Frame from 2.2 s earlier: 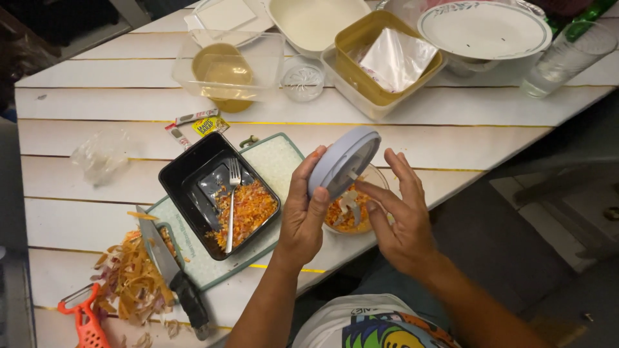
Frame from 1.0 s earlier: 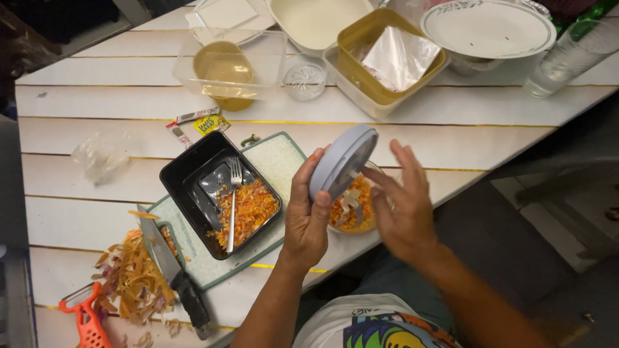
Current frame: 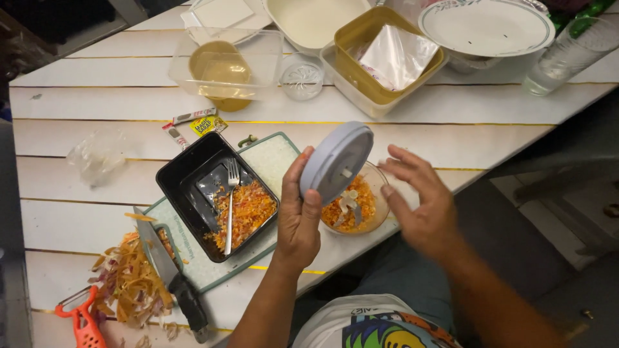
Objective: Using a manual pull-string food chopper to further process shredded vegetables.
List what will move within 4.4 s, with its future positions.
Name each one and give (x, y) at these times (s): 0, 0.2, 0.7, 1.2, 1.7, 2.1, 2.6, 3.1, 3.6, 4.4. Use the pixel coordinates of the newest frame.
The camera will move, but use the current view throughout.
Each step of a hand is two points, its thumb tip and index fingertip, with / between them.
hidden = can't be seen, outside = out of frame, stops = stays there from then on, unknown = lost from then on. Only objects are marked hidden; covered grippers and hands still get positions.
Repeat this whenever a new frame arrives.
blue-gray pull-string chopper lid: (337, 162) (350, 161) (295, 152) (292, 162) (333, 149) (372, 167) (378, 174) (385, 186) (384, 182) (383, 177)
left hand: (306, 192)/(301, 153) (321, 189)/(322, 149) (246, 172)/(266, 133) (252, 183)/(260, 153) (320, 185)/(312, 148) (369, 198)/(369, 162) (383, 206)/(390, 173) (390, 216)/(396, 182) (385, 222)/(380, 168) (382, 202)/(394, 167)
right hand: (386, 189)/(381, 164) (403, 162)/(391, 131) (370, 212)/(369, 180) (368, 220)/(375, 195) (396, 192)/(399, 160) (405, 161)/(392, 140) (408, 161)/(405, 152) (405, 176)/(407, 161) (409, 168)/(409, 157) (409, 161)/(403, 155)

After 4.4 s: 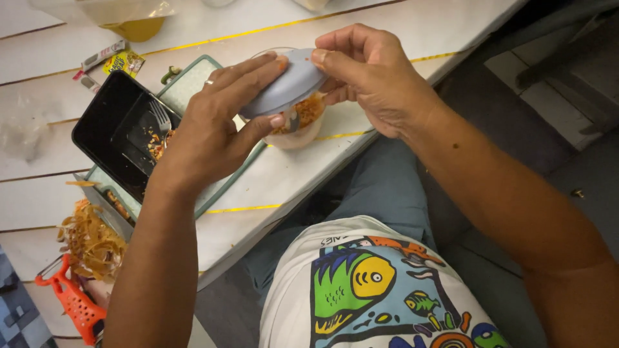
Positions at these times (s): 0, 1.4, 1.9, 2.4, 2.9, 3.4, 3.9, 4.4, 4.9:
blue-gray pull-string chopper lid: (282, 83) (272, 81) (248, 93) (224, 92) (230, 96) (239, 97) (251, 122) (246, 127) (257, 75)
clear chopper bowl with chopped carrots: (288, 108) (288, 108) (288, 108) (261, 106) (264, 108) (263, 112) (268, 131) (264, 136) (285, 111)
left hand: (283, 118)/(285, 65) (282, 129)/(280, 98) (262, 150)/(210, 84) (281, 149)/(199, 83) (280, 143)/(212, 65) (281, 136)/(208, 79) (279, 180)/(222, 76) (278, 166)/(220, 106) (307, 165)/(219, 99)
right hand: (315, 54)/(316, 47) (316, 85)/(308, 51) (246, 102)/(249, 20) (222, 142)/(202, 46) (246, 150)/(201, 50) (252, 157)/(218, 44) (274, 184)/(217, 83) (253, 184)/(218, 83) (299, 128)/(246, 48)

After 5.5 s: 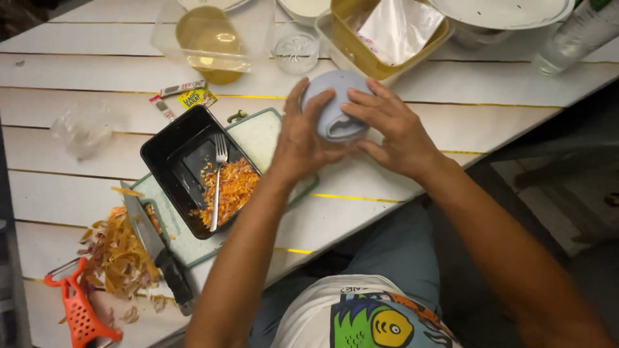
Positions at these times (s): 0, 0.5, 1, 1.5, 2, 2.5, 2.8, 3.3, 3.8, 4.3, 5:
blue-gray pull-string chopper lid: (337, 105) (333, 97) (328, 99) (331, 96) (333, 94) (329, 95) (332, 95) (328, 90) stops
left hand: (348, 154)/(334, 90) (339, 138)/(346, 76) (332, 141)/(341, 75) (336, 140)/(345, 73) (346, 140)/(347, 70) (334, 133)/(343, 73) (341, 137)/(345, 72) (341, 134)/(347, 69) (338, 132)/(340, 67) (339, 131)/(341, 68) (341, 128)/(342, 67)
right hand: (349, 143)/(343, 108) (338, 132)/(334, 123) (399, 83)/(393, 58) (360, 128)/(353, 115) (342, 131)/(346, 122) (327, 129)/(343, 127) (336, 139)/(340, 132) (322, 130)/(341, 121) (393, 189)/(406, 188) (449, 273)/(450, 257) (384, 166)/(391, 157)

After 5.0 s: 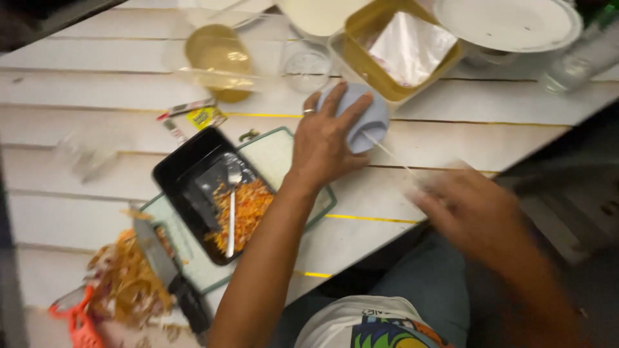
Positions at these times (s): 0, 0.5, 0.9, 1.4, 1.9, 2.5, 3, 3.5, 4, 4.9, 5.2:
blue-gray pull-string chopper lid: (355, 117) (354, 116) (355, 117) (357, 119) (358, 117) (359, 113) (360, 115) (359, 118) (357, 118) (368, 120) (361, 118)
left hand: (365, 155)/(370, 97) (370, 152)/(369, 95) (367, 162)/(370, 97) (366, 161)/(375, 97) (367, 152)/(374, 96) (368, 151)/(376, 93) (370, 155)/(373, 94) (368, 157)/(373, 98) (365, 159)/(370, 96) (383, 163)/(382, 99) (367, 162)/(375, 97)
right hand: (415, 198)/(421, 189) (514, 271)/(518, 294) (413, 237)/(411, 220) (368, 167)/(374, 164) (361, 151)/(368, 145) (360, 145)/(366, 141) (414, 192)/(415, 186) (519, 317)/(505, 309) (513, 332)/(500, 328) (382, 162)/(393, 162) (465, 275)/(455, 270)

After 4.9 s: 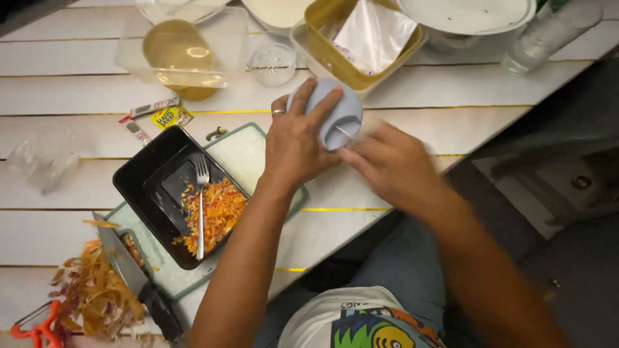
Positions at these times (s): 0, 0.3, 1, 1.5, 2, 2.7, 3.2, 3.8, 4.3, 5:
blue-gray pull-string chopper lid: (327, 113) (320, 111) (318, 105) (316, 104) (315, 104) (318, 106) (319, 104) (315, 102) (316, 107) (320, 104)
left hand: (346, 156)/(338, 91) (331, 156)/(331, 89) (331, 144)/(328, 83) (325, 147)/(326, 81) (328, 144)/(322, 81) (331, 149)/(328, 84) (337, 143)/(329, 81) (327, 144)/(324, 80) (332, 145)/(326, 84) (328, 144)/(329, 82)
right hand: (340, 154)/(352, 155) (428, 263)/(419, 258) (473, 300)/(469, 294) (367, 202)/(371, 196) (325, 142)/(334, 141) (378, 210)/(391, 212) (328, 149)/(335, 150) (318, 134)/(333, 139) (339, 168)/(345, 168) (324, 141)/(332, 144)

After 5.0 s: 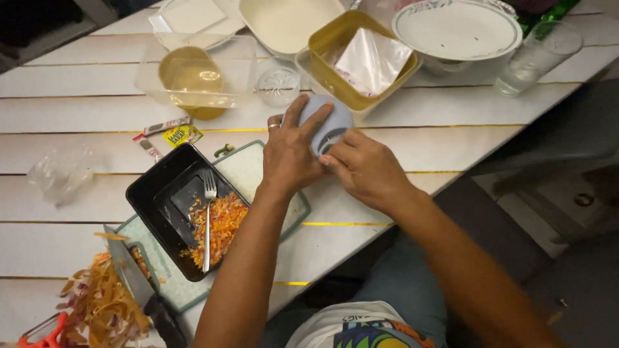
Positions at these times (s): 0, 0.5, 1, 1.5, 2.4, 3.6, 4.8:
blue-gray pull-string chopper lid: (320, 126) (324, 125) (323, 123) (317, 119) (318, 122) (305, 115) (305, 114)
left hand: (328, 162)/(329, 106) (336, 164)/(333, 105) (333, 161)/(330, 102) (327, 158)/(326, 99) (331, 157)/(326, 104) (317, 153)/(311, 95) (318, 149)/(313, 94)
right hand: (324, 159)/(331, 162) (379, 199)/(369, 188) (471, 286)/(472, 277) (435, 297)/(435, 289) (346, 177)/(349, 176) (357, 200)/(360, 197) (385, 218)/(389, 210)

